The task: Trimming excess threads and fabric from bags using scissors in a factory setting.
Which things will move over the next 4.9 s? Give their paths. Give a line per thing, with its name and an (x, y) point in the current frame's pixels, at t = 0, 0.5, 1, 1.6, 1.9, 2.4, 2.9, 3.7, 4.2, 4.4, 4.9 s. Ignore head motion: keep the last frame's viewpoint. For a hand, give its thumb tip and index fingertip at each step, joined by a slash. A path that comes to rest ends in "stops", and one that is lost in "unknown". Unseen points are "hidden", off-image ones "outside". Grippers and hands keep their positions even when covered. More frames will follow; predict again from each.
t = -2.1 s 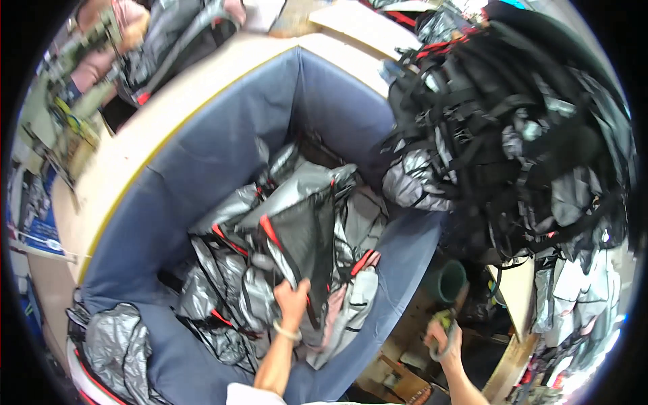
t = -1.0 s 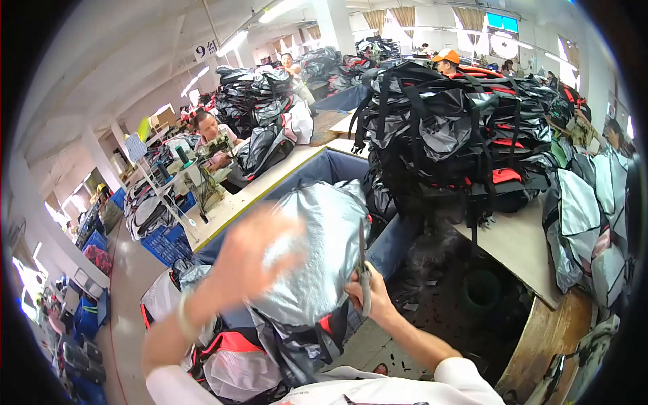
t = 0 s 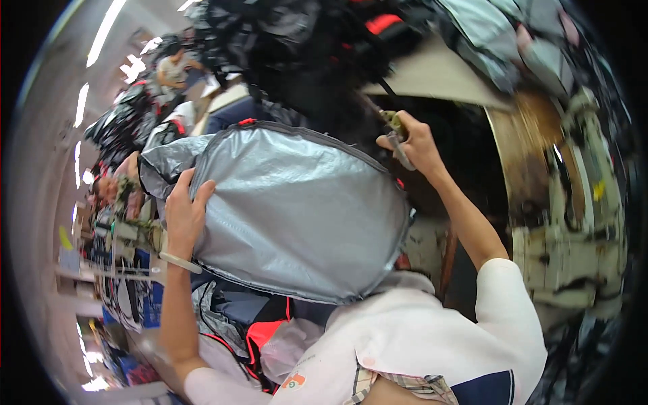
large scissors with green-wrapped handle: (391, 127) (424, 250) (438, 261) (421, 259) (423, 258) (428, 253) (428, 234) (434, 220) (352, 120) stops
silver-lined bag with red trim: (294, 211) (320, 212) (318, 210) (315, 210) (315, 210) (318, 208) (318, 206) (319, 195) (310, 183) stops
left hand: (214, 185)/(198, 171) (246, 162)/(237, 147) (243, 161)/(236, 145) (238, 165)/(233, 152) (238, 164)/(233, 153) (242, 163)/(238, 150) (244, 163)/(241, 151) (261, 152)/(255, 141) (268, 147)/(261, 138) (271, 146)/(264, 137) (274, 145)/(266, 137)
right hand: (384, 142)/(397, 133) (416, 262)/(433, 252) (430, 251)/(440, 256) (408, 269)/(426, 266) (412, 266)/(430, 264) (418, 259)/(432, 260) (427, 243)/(439, 238) (431, 225)/(437, 227) (361, 130)/(364, 114) (359, 132)/(366, 120) (355, 130)/(361, 123)

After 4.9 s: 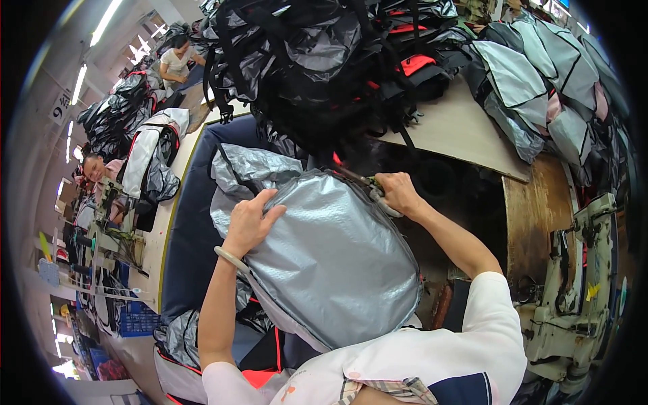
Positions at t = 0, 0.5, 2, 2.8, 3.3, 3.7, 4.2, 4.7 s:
large scissors with green-wrapped handle: (369, 184) (350, 168) (391, 224) (362, 213) (435, 235) (409, 250) (420, 222) (350, 126)
silver-lined bag with red trim: (322, 253) (317, 253) (290, 285) (286, 279) (335, 240) (336, 244) (355, 230) (351, 218)
left hand: (284, 209)/(275, 194) (283, 210)/(274, 196) (382, 325)/(377, 312) (193, 248)/(192, 263) (274, 145)/(265, 135) (277, 145)/(269, 139) (303, 145)/(300, 147) (318, 143)/(316, 148)
right hand: (373, 193)/(381, 185) (362, 176)/(361, 162) (374, 241)/(378, 238) (352, 226)/(358, 217) (423, 246)/(435, 236) (402, 261)/(411, 252) (413, 230)/(420, 222) (367, 141)/(367, 121)

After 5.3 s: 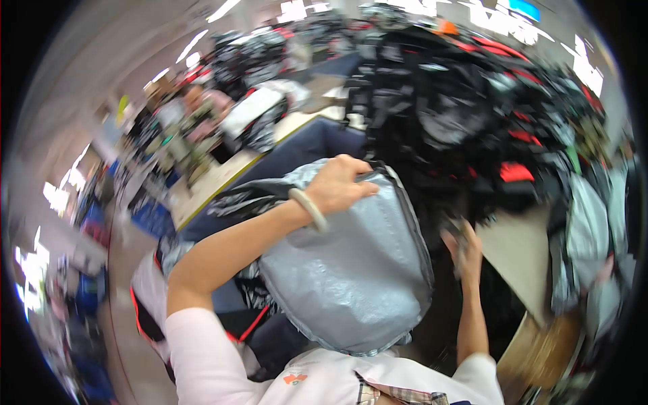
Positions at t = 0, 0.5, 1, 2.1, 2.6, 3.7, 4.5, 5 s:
large scissors with green-wrapped handle: (459, 238) (372, 275) (132, 351) (252, 356) (360, 327) (442, 291) (444, 314) (445, 329)
silver-lined bag with red trim: (344, 258) (210, 323) outside outside outside outside hidden hidden
silver-lined bag with red trim: hidden hidden hidden (294, 258) (294, 258) (294, 258) (311, 257) (303, 247)
left hand: (375, 193)/(368, 184) (148, 255)/(152, 260) unknown
right hand: (449, 238)/(456, 237) (348, 274)/(343, 257) (138, 361)/(128, 358) (246, 358)/(256, 358) (347, 324)/(355, 330) (427, 295)/(434, 298) (467, 329)/(468, 339) (453, 324)/(446, 330)

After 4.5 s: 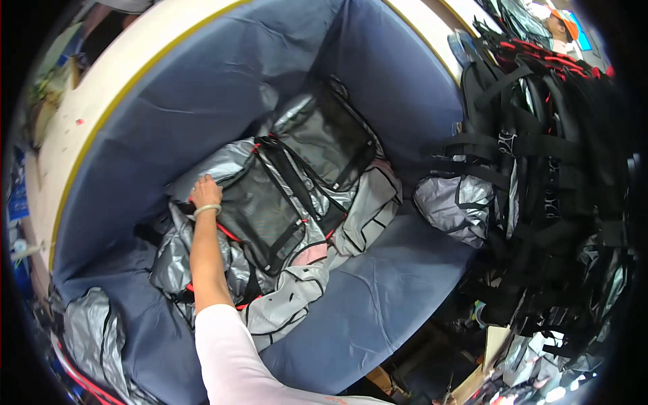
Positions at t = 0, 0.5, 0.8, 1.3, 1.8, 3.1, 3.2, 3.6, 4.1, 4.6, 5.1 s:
large scissors with green-wrapped handle: (439, 381) (434, 389) (423, 375) (439, 392) outside outside (395, 404) (396, 401) (412, 397) (418, 392) (466, 380)
silver-lined bag with red trim: (248, 233) (240, 235) (231, 277) hidden outside outside outside outside outside outside outside
left hand: (220, 189)/(208, 180) (226, 268)/(223, 268) (178, 333)/(171, 333) unknown
right hand: (451, 395)/(445, 390) (443, 392)/(433, 387) (425, 375)/(418, 378) (424, 403)/(434, 392) outside outside outside/(393, 403) (393, 403)/(396, 400) (409, 401)/(410, 396) (414, 395)/(415, 392) (459, 383)/(470, 380)

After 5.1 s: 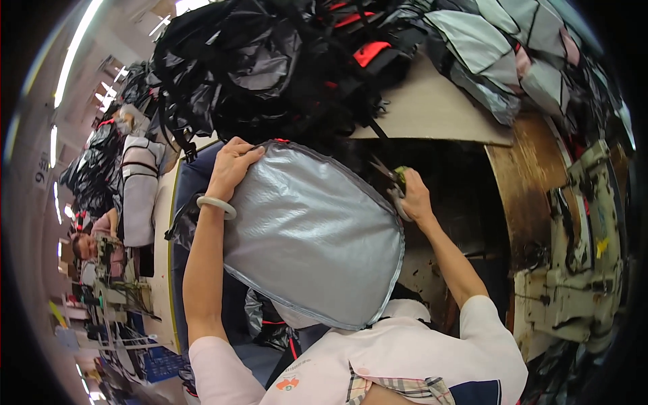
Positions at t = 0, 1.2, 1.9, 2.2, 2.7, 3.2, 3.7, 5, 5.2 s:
large scissors with green-wrapped handle: (395, 180) (326, 132) (314, 132) (400, 147) (480, 170) (367, 214) (390, 234) (392, 186) (396, 189)
silver-lined bag with red trim: (309, 235) (302, 231) (298, 242) (259, 281) (172, 369) (291, 263) (280, 263) (268, 299) (299, 277)
left hand: (263, 152)/(258, 153) (266, 158)/(266, 154) (251, 176)/(252, 171) (174, 258)/(173, 256) (194, 316)/(168, 323) (414, 335)/(408, 317) (418, 306)/(411, 298) (224, 219)/(214, 226) (258, 204)/(247, 206)
right hand: (394, 190)/(401, 176) (333, 143)/(334, 127) (322, 137)/(323, 127) (392, 154)/(403, 146) (466, 170)/(478, 183) (350, 240)/(360, 225) (377, 246)/(388, 236) (385, 201)/(395, 189) (395, 204)/(400, 192)

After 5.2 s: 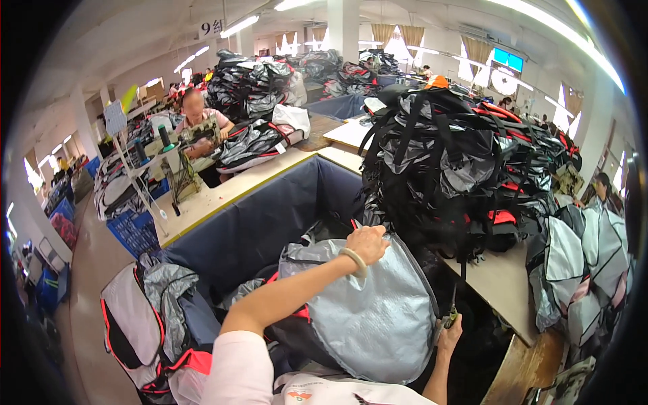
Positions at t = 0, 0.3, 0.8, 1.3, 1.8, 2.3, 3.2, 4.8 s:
large scissors with green-wrapped handle: (452, 314) (444, 312) (446, 311) (429, 340) (432, 333) (394, 236) (425, 243) hidden
silver-lined bag with red trim: (359, 309) (364, 305) (373, 305) (368, 314) (371, 310) (365, 298) (351, 301) hidden
left hand: (390, 244)/(379, 238) (398, 247)/(388, 241) (373, 243)/(366, 233) (367, 236)/(359, 230) (362, 238)/(350, 229) (354, 244)/(332, 238) (351, 243)/(334, 237) unknown
right hand: (442, 323)/(452, 318) (441, 317)/(448, 316) (435, 314)/(443, 316) (424, 348)/(434, 343) (426, 336)/(431, 336) (403, 248)/(408, 232) (419, 245)/(424, 237) unknown

